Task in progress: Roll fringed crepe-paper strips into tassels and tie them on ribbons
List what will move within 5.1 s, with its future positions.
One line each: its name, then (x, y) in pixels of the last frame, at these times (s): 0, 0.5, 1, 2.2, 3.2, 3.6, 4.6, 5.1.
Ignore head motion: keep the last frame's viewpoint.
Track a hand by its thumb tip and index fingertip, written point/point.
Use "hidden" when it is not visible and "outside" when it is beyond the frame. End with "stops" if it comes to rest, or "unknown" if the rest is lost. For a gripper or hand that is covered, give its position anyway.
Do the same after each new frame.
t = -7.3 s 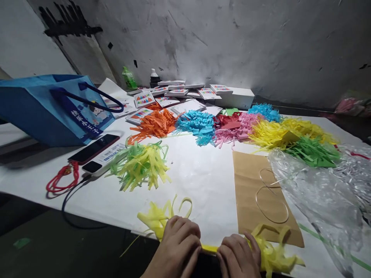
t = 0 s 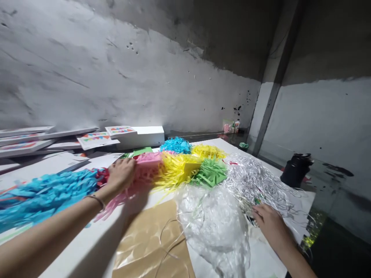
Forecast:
stack of pink fringed paper: (142, 170) (110, 216) outside outside outside outside outside outside
right hand: (254, 211)/(251, 213) (253, 210)/(252, 215) outside outside outside outside outside outside

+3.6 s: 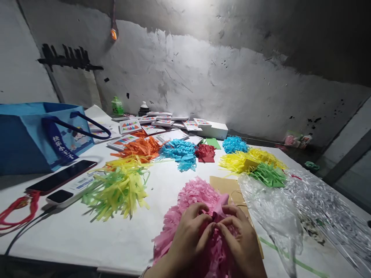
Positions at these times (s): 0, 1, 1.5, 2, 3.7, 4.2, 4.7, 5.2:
stack of pink fringed paper: (196, 212) (195, 213) (197, 211) (195, 211) (220, 151) stops
pink fringed paper strip: hidden hidden hidden (234, 205) hidden (219, 223) (210, 241) (193, 229)
left hand: (210, 223)/(214, 226) (215, 223)/(217, 226) (221, 223)/(222, 220) (214, 219)/(219, 226) (246, 192)/(246, 178) (202, 224)/(207, 196) (203, 224)/(223, 254) (155, 224)/(164, 212)
right hand: (220, 223)/(218, 229) (229, 220)/(225, 209) (229, 212)/(226, 216) (243, 206)/(238, 204) unknown

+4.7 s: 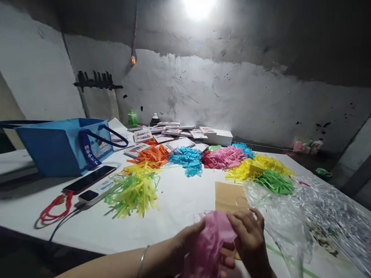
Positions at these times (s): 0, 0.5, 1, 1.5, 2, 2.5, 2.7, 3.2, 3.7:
pink fringed paper strip: (213, 236) (199, 229) (195, 233) (196, 232) (198, 231) (196, 230) (196, 229) (194, 235) (197, 239)
left hand: (206, 218)/(225, 248) (165, 222)/(173, 212) (187, 254)/(190, 254) (184, 252)/(190, 254) (189, 223)/(188, 233) (190, 223)/(193, 219) (191, 231)/(190, 235) (157, 217)/(162, 215) (191, 244)/(190, 248)
right hand: (242, 223)/(230, 216) (218, 247)/(212, 244) (209, 263)/(210, 248) (209, 246)/(202, 251) (208, 222)/(206, 225) (205, 230)/(200, 231) (201, 234)/(199, 231) (209, 243)/(203, 237) (210, 245)/(204, 244)

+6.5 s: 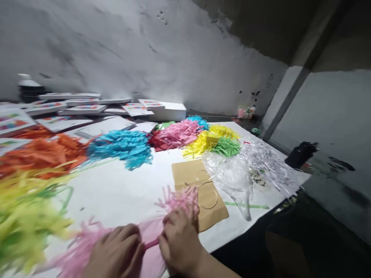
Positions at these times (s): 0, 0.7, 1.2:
pink fringed paper strip: (151, 243) (150, 239) (245, 192)
right hand: (158, 237)/(162, 236) (153, 239)/(150, 247) (251, 191)/(244, 191)

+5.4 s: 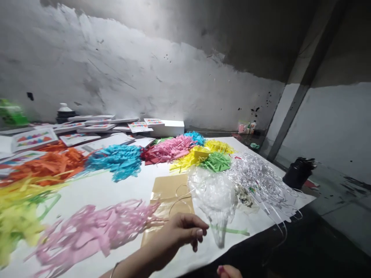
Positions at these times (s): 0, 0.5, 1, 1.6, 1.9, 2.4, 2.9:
left hand: (207, 232)/(207, 230) outside outside outside outside outside outside

